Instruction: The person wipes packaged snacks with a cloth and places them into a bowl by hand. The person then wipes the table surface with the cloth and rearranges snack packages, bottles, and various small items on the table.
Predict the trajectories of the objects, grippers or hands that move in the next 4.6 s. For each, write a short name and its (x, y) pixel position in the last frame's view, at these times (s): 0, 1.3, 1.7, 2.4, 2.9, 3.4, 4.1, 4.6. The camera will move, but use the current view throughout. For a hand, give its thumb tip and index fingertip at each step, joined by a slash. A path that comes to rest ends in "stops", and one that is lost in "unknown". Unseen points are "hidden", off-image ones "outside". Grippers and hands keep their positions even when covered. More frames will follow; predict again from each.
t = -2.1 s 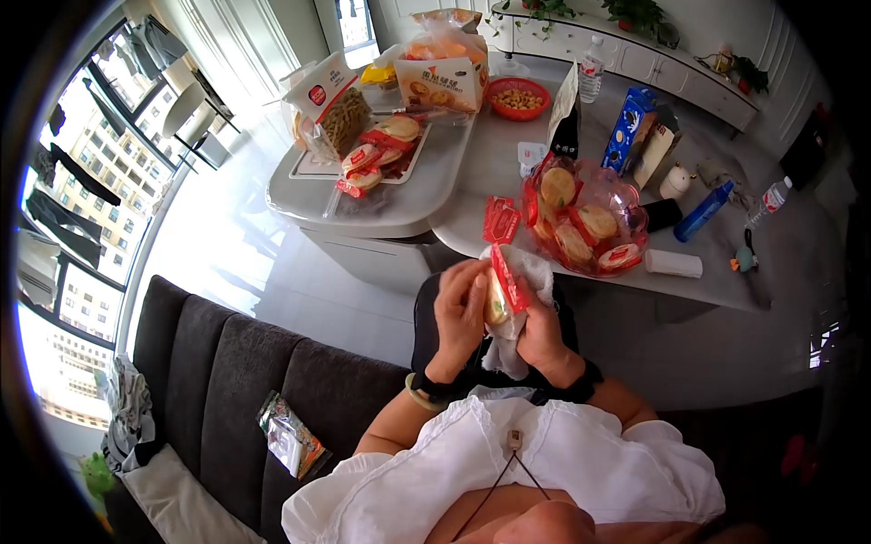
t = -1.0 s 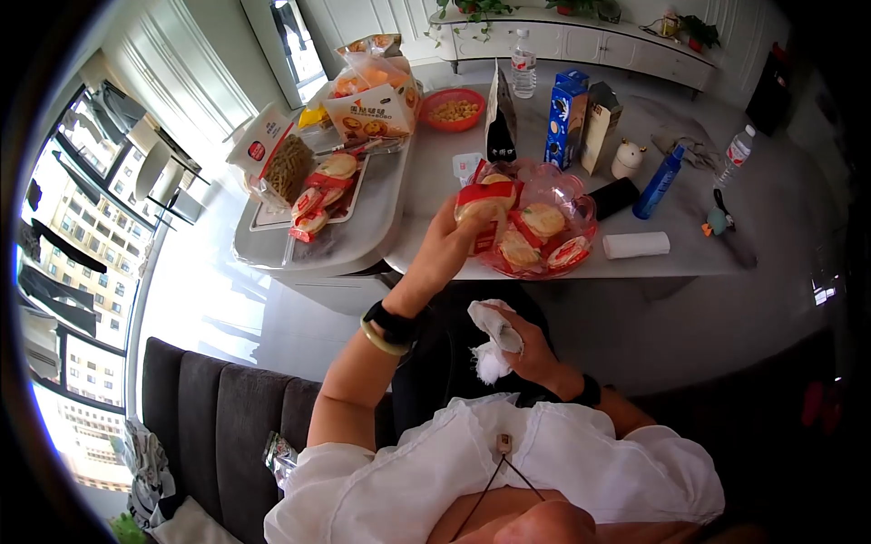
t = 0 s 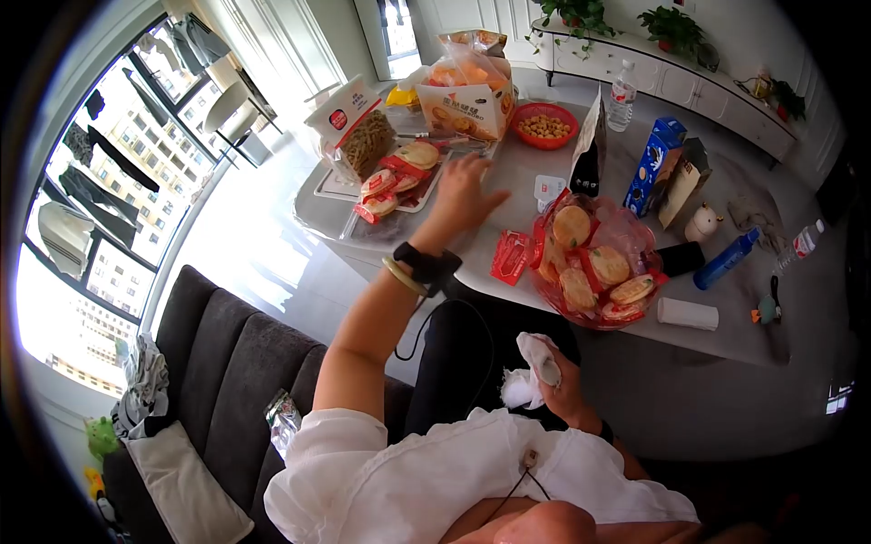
white cloth: (531, 370) (446, 309) (442, 341) (491, 363) (472, 336) (499, 356) (541, 372) (547, 373)
round rice cracker in red wrapper: hidden (417, 292) (410, 349) (449, 348) (441, 354) (461, 342) (650, 241) (666, 249)
left hand: (504, 196)/(488, 162) (408, 303)/(448, 282) (406, 334)/(447, 311) (433, 328)/(445, 309) (427, 336)/(468, 315) (439, 334)/(469, 313) (656, 213)/(648, 232) (663, 226)/(647, 233)
right hand: (540, 367)/(537, 340) (432, 350)/(420, 308) (436, 369)/(424, 329) (491, 354)/(486, 329) (466, 352)/(463, 316) (497, 349)/(503, 310) (546, 364)/(548, 339) (550, 365)/(553, 341)

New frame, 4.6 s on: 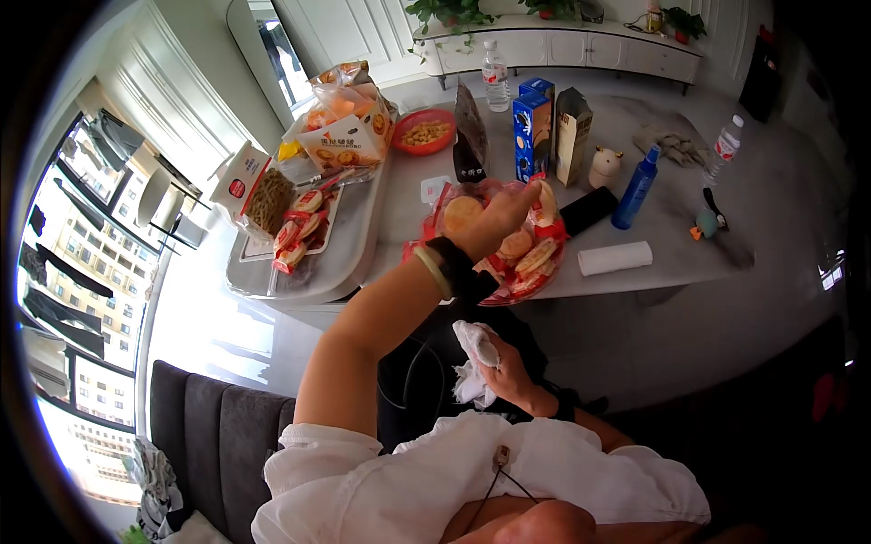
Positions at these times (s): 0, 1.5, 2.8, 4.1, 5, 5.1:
white cloth: (475, 360) (374, 309) (401, 347) (482, 355) (477, 345) (476, 347)
round rice cracker in red wrapper: hidden (345, 305) (386, 354) (470, 192) (503, 191) (503, 191)
left hand: (539, 183)/(533, 196) (317, 305)/(335, 289) (356, 340)/(396, 321) (474, 189)/(479, 180) (488, 187)/(491, 144) (453, 180)/(449, 140)
right hand: (477, 352)/(469, 328) (376, 329)/(364, 293) (402, 367)/(389, 336) (486, 349)/(481, 323) (480, 341)/(471, 316) (481, 343)/(470, 319)

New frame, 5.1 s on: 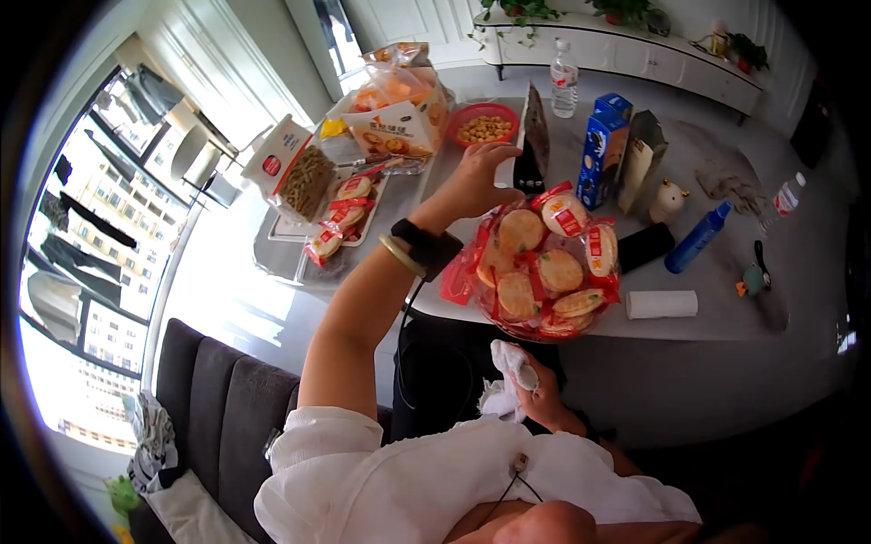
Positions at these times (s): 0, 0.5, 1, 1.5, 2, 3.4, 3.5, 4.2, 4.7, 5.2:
white cloth: (508, 378) (476, 388) (476, 386) (378, 340) (383, 380) (415, 392) (437, 402) (493, 398) (492, 390) (483, 391)
round rice cracker in red wrapper: (354, 189) (354, 189) (335, 167) (377, 319) (370, 334) (387, 331) (381, 315) (553, 226) (551, 256) (551, 256)
left hand: (515, 198)/(516, 151) (354, 216)/(322, 191) (340, 169)/(328, 158) (350, 340)/(382, 314) (344, 354)/(378, 330) (357, 341)/(385, 315) (349, 317)/(382, 292) (551, 214)/(551, 204) (550, 225)/(537, 207) (344, 209)/(329, 196)
right hand: (513, 374)/(508, 348) (480, 389)/(469, 363) (482, 386)/(474, 361) (382, 364)/(356, 332) (391, 405)/(362, 378) (427, 413)/(401, 389) (447, 413)/(427, 384) (504, 397)/(493, 372) (501, 386)/(492, 364) (490, 387)/(483, 365)

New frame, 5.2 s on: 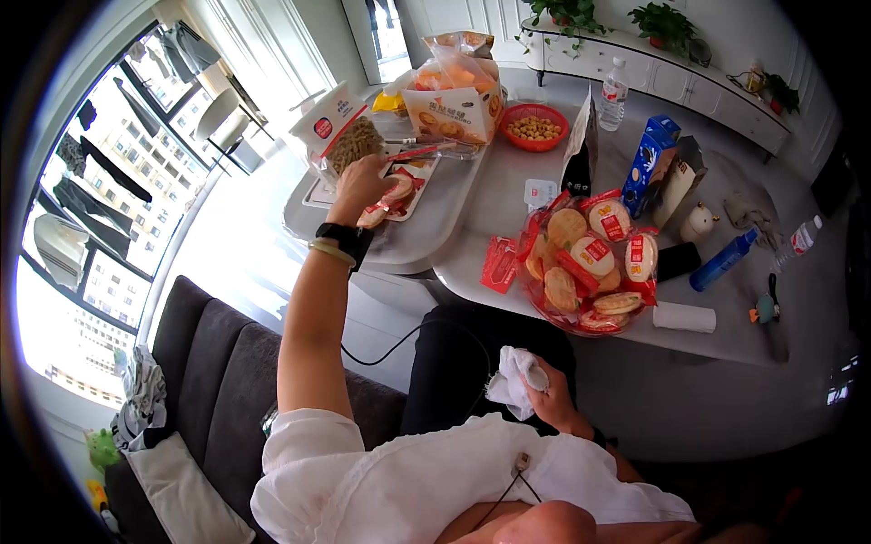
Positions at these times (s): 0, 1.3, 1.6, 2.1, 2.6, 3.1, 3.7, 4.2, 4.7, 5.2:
white cloth: (516, 379) (400, 369) (409, 358) (470, 389) (432, 380) (415, 363) (510, 376) (528, 374) stops
round rice cracker in red wrapper: (395, 188) (393, 326) (404, 354) (444, 355) (410, 333) (406, 335) (593, 267) (602, 271) (612, 276) (612, 276)
left hand: (396, 182)/(381, 167) (366, 348)/(403, 325) (392, 363)/(424, 336) (430, 360)/(424, 339) (389, 341)/(421, 317) (391, 347)/(428, 332) (592, 287)/(604, 253) (640, 247)/(667, 244) (593, 238)/(598, 228) (603, 214)/(619, 201)
right hand: (523, 377)/(519, 354) (397, 413)/(371, 386) (409, 381)/(392, 345) (480, 345)/(462, 335) (429, 398)/(424, 365) (414, 390)/(398, 358) (519, 372)/(518, 340) (535, 367)/(535, 342) (548, 363)/(548, 341) (539, 365)/(539, 344)

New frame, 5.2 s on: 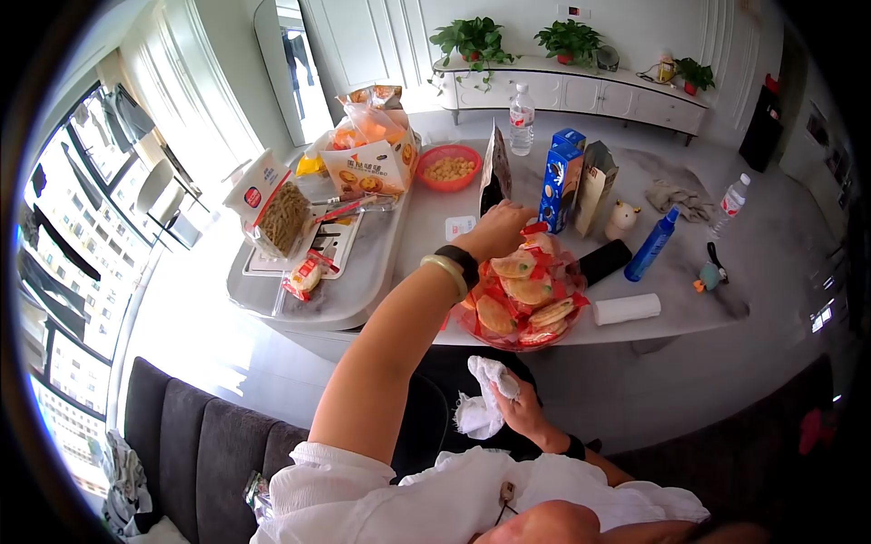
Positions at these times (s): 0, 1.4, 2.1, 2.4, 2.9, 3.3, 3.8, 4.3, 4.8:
white cloth: (486, 394) (482, 403) (479, 403) stops
round rice cracker in red wrapper: (306, 276) (306, 276) (306, 276) (313, 267) (488, 275) (515, 283) (516, 296) (535, 302) (512, 304)
left hand: (521, 234)/(534, 219) (546, 262)/(536, 254) (451, 262)/(435, 212) (326, 277)/(299, 255) (492, 313)/(492, 257) (523, 318)/(533, 259) (544, 330)/(540, 312) (521, 292)/(510, 273) (512, 318)/(503, 257)
right hand: (490, 387)/(485, 367) (487, 398)/(480, 377) (485, 396)/(482, 377) (477, 397)/(471, 378) (471, 406)/(464, 384) (479, 403)/(472, 381) (475, 404)/(471, 390) (474, 403)/(471, 384) (472, 400)/(470, 381)

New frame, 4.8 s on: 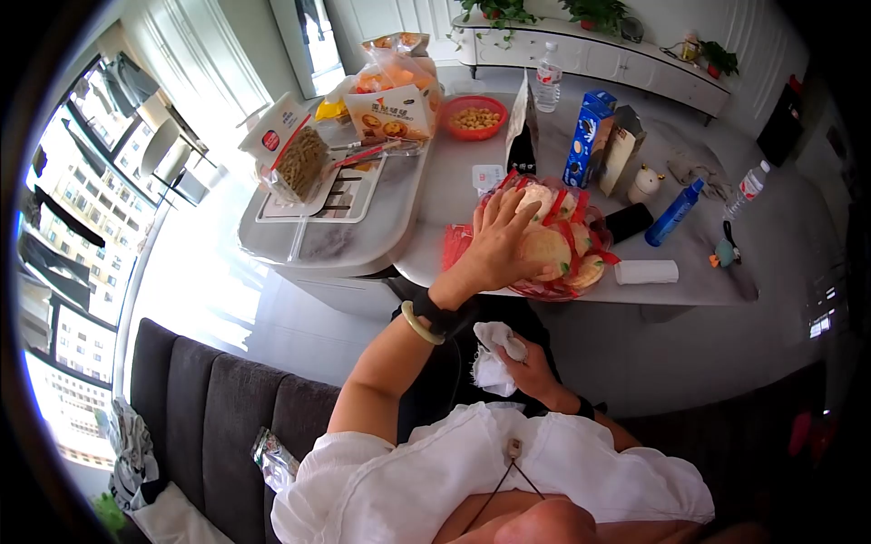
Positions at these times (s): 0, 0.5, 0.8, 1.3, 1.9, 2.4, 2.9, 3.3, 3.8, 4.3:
white cloth: (497, 356) (477, 346) (449, 345) (456, 319) (460, 324) (462, 325) (423, 217) (381, 157) (378, 163) (356, 215)
bunch of pens and thin utensils: (367, 152) (367, 152) (367, 152) (387, 148) (393, 142) (401, 157) (253, 264) (264, 324) (296, 307) (303, 314)
left hand: (543, 267)/(539, 204) (368, 252)/(352, 225) (363, 177)/(361, 147) (368, 158)/(373, 133) (377, 146)/(385, 133) (388, 159)/(396, 150) (247, 248)/(247, 248) (259, 311)/(260, 311) (293, 292)/(296, 289) (300, 301)/(299, 301)
right hand: (496, 351)/(494, 331) (487, 332)/(476, 328) (456, 336)/(446, 334) (464, 307)/(457, 309) (466, 312)/(458, 313) (467, 317)/(462, 315) (445, 200)/(429, 188) (367, 182)/(377, 158) (363, 181)/(362, 166) (361, 226)/(347, 218)

